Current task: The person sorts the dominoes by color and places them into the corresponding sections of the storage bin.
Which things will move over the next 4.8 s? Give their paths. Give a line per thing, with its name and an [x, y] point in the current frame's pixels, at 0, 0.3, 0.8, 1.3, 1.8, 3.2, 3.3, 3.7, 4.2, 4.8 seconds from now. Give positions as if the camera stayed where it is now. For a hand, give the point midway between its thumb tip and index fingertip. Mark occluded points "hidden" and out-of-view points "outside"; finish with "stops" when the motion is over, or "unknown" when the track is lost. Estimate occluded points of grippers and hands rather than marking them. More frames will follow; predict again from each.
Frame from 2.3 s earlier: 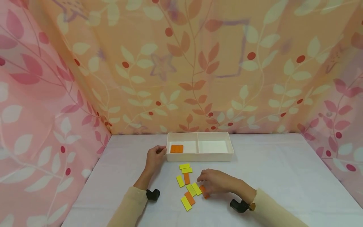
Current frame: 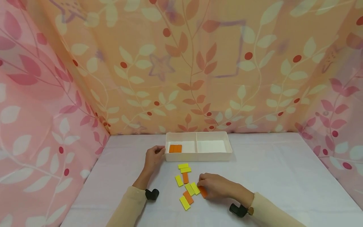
orange domino: [203, 192] [203, 192] [204, 189] [204, 183] [204, 176] [194, 146] [193, 146] [188, 143] [184, 143] [183, 147]
right hand: [201, 195] [201, 195] [202, 192] [202, 187] [202, 179] [193, 150] [191, 149] [186, 146] [183, 147] [182, 149]

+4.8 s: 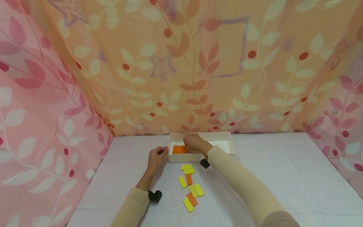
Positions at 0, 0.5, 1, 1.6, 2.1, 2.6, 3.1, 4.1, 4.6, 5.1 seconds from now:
right hand: [185, 150] [186, 151] [183, 147] [184, 160] [185, 184] [187, 202] [187, 204] [188, 204] [188, 204] [189, 199]

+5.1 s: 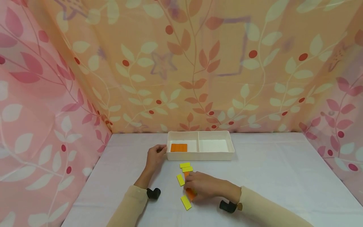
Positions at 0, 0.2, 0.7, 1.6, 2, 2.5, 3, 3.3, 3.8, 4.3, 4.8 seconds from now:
orange domino: [191, 194] [191, 192] [191, 187] [192, 177] [191, 171] [188, 157] [188, 149] [189, 143] [189, 137] [188, 138] [188, 143]
right hand: [187, 197] [188, 194] [188, 191] [189, 181] [188, 174] [186, 160] [186, 151] [186, 146] [187, 141] [185, 142] [187, 146]

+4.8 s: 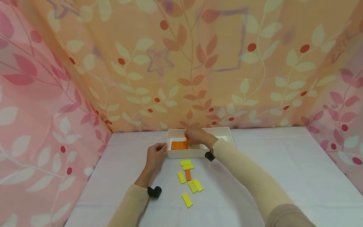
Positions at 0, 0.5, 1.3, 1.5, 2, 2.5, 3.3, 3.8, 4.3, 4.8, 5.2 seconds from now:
right hand: [187, 144] [187, 145] [183, 142] [183, 144] [184, 159] [184, 173] [185, 179] stops

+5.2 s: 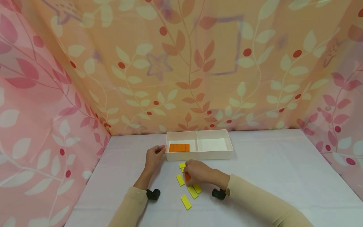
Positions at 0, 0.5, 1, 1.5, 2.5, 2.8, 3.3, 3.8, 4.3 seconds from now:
orange domino: [188, 177] [188, 170] [188, 162] [188, 154] [187, 140] [187, 139] [188, 140] [188, 144] hidden
right hand: [185, 182] [185, 175] [185, 167] [185, 159] [184, 145] [185, 143] [186, 144] stops

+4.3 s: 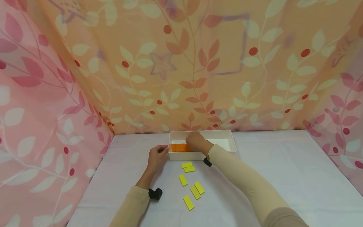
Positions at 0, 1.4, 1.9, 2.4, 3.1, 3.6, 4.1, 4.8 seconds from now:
left hand: [167, 148] [167, 148] [167, 147] [167, 147] [167, 147] [167, 149] [165, 150] [181, 177]
right hand: [188, 146] [203, 141] [221, 140] [233, 141] [235, 146] stops

